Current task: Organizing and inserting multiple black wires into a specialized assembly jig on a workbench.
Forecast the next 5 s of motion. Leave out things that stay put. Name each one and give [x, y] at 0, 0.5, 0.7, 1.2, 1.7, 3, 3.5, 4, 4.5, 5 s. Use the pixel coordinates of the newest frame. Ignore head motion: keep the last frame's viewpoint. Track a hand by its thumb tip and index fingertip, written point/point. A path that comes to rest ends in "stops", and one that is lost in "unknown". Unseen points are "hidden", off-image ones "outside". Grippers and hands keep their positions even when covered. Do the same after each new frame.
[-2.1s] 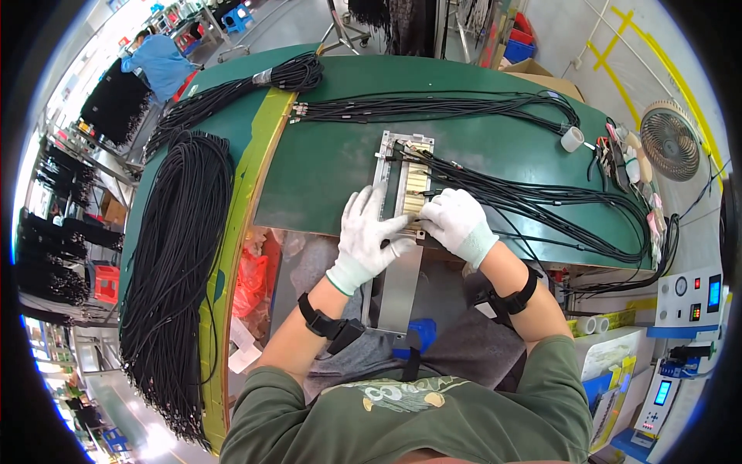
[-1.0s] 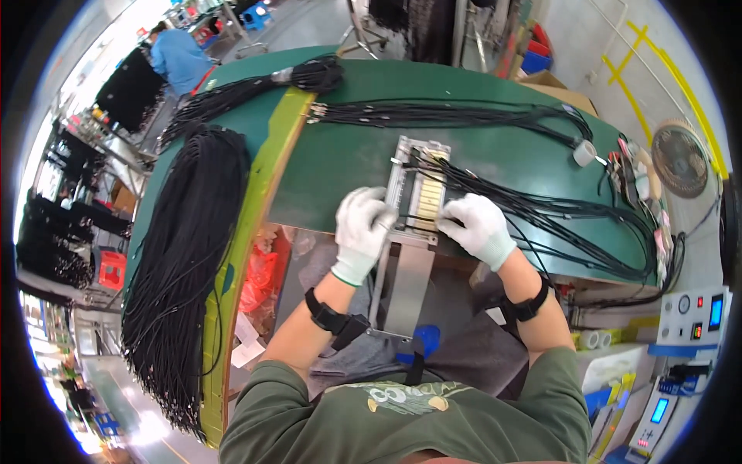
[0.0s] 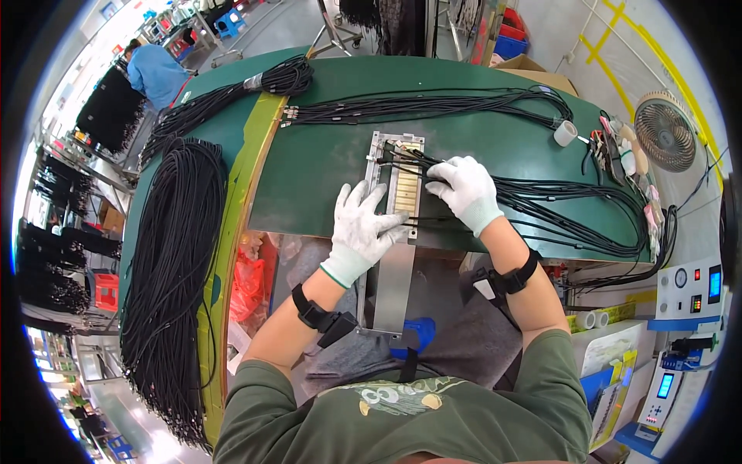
black cable with metal connector: [417, 174] [398, 196] [395, 206] [396, 212] [401, 208] [405, 214] stops
black cable with metal connector: hidden hidden hidden hidden hidden [425, 176] [395, 203] [403, 199] [407, 203] [407, 207]
left hand: [401, 235]/[399, 216] [383, 212]/[381, 204] [377, 207]/[376, 201] [380, 211]/[373, 209] [369, 204]/[365, 198] [404, 223]/[403, 211] [390, 204]/[383, 200] [361, 190]/[357, 187] [367, 194]/[363, 187] [402, 218]/[405, 202]
right hand: [431, 187]/[434, 183] [430, 197]/[431, 191] [422, 211]/[423, 201] [419, 221]/[421, 213] [423, 211]/[426, 206] [435, 192]/[437, 185] [400, 213]/[404, 205] [423, 201]/[427, 199] [426, 202]/[431, 201] [448, 170]/[458, 164]

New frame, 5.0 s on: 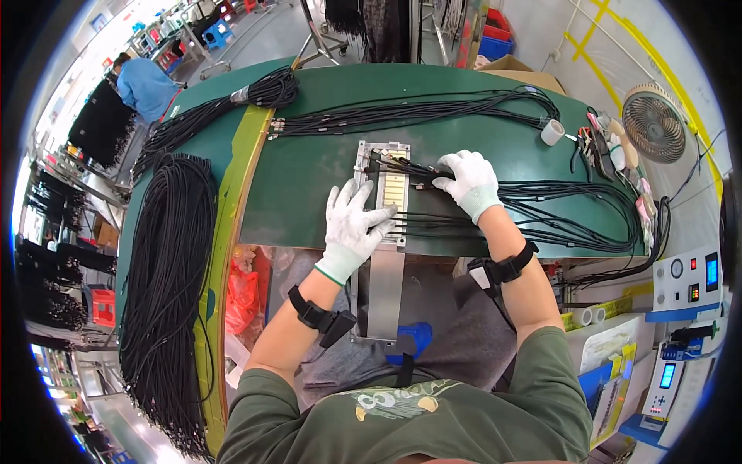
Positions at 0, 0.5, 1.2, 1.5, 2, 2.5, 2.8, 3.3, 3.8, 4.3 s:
black cable with metal connector: [423, 176] [394, 182] [390, 197] [391, 200] stops
black cable with metal connector: hidden hidden hidden hidden [412, 171] [394, 195] [387, 204] [392, 194] [394, 192] [396, 198]
left hand: [390, 224]/[393, 208] [389, 213]/[383, 204] [352, 195]/[348, 191] [351, 198]/[348, 191] [389, 218]/[389, 202] [385, 207]/[380, 198] [378, 205]/[374, 199] [351, 191]/[347, 187] [348, 193]/[344, 186] [386, 208]/[385, 191]
right hand: [434, 173]/[444, 167] [409, 192]/[412, 184] [408, 201]/[409, 195] [409, 204]/[411, 199] [420, 183]/[423, 179] [400, 197]/[401, 193] [383, 212]/[388, 205] [413, 196]/[413, 189] stops

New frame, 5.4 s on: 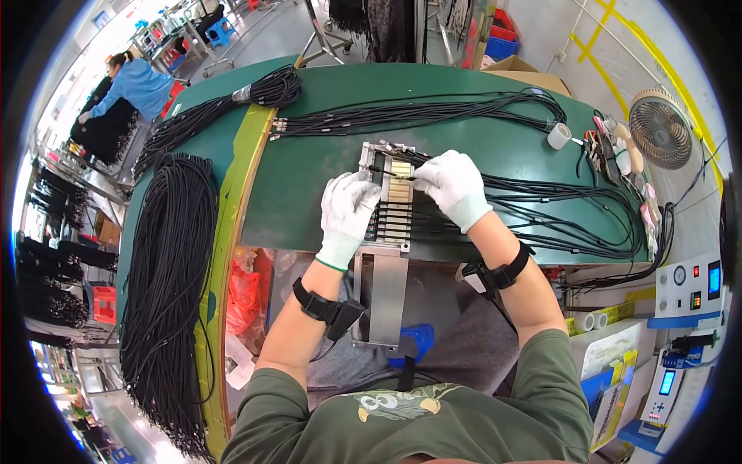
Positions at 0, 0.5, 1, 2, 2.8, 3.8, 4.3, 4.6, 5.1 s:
black cable with metal connector: [399, 176] [395, 186] [397, 187] [388, 198] [391, 190] [398, 188] [401, 211] stops
black cable with metal connector: hidden hidden hidden hidden hidden hidden [422, 164] [430, 165] [413, 197]
left hand: [379, 194]/[374, 190] [353, 187]/[350, 183] [370, 194]/[368, 184] [380, 199]/[376, 193] [363, 187]/[359, 184] [360, 189]/[357, 181] [392, 205]/[392, 191] [393, 209]/[393, 193] [379, 192]/[373, 187]
right hand: [413, 189]/[415, 180] [415, 195]/[419, 191] [416, 196]/[421, 192] [393, 204]/[395, 192] [411, 200]/[408, 192] [413, 190]/[412, 184] [429, 170]/[432, 165] [440, 170]/[445, 168] [449, 194]/[448, 189]

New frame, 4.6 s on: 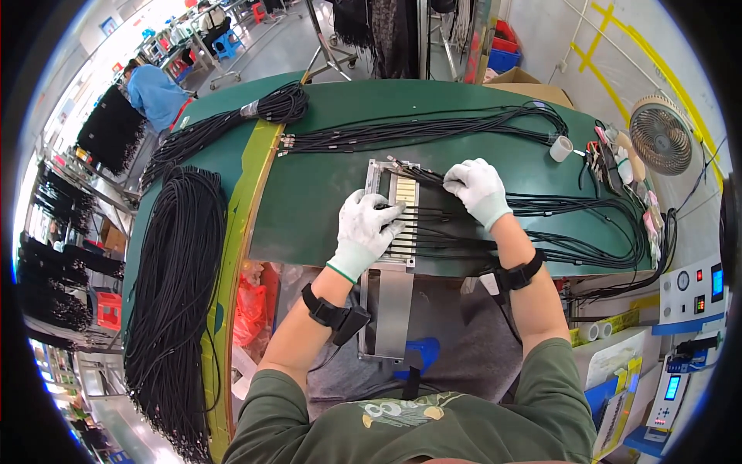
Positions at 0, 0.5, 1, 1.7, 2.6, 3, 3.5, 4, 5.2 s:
black cable with metal connector: [435, 181] [415, 214] [405, 216] [418, 218] [408, 210] [410, 214] stops
black cable with metal connector: hidden hidden hidden hidden hidden [427, 193] [427, 187] [412, 209] [409, 203]
left hand: [399, 225]/[398, 209] [385, 208]/[379, 204] [388, 211]/[377, 207] [390, 211]/[380, 204] [378, 209]/[377, 203] [413, 227]/[410, 214] [403, 214]/[401, 203] [403, 211]/[397, 205] [372, 202]/[372, 194]
right hand: [445, 186]/[449, 184] [453, 210]/[453, 204] [425, 222]/[425, 212] [437, 217]/[436, 210] [424, 209]/[427, 205] [434, 207]/[437, 201] [442, 195]/[444, 189] [419, 215]/[419, 205] [425, 202]/[426, 202]

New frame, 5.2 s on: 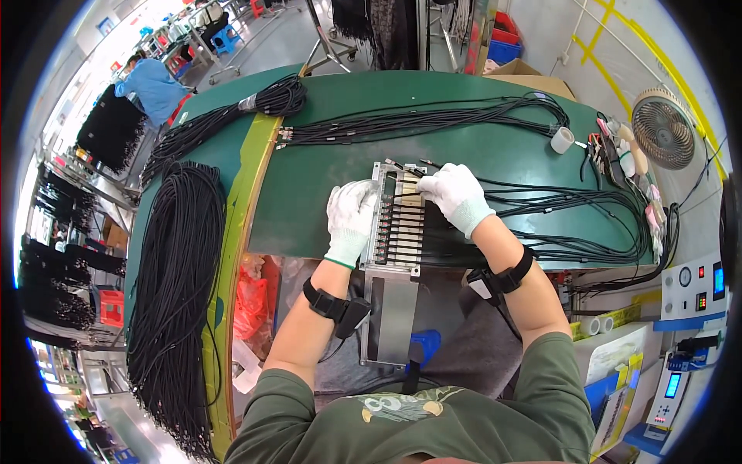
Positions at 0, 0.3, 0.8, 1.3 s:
left hand: [372, 193]/[371, 185] [374, 194]/[374, 184] [403, 214]/[405, 197] [400, 206]/[400, 191]
right hand: [425, 193]/[427, 193] [422, 190]/[423, 189] [434, 186]/[438, 180] [444, 168]/[451, 166]

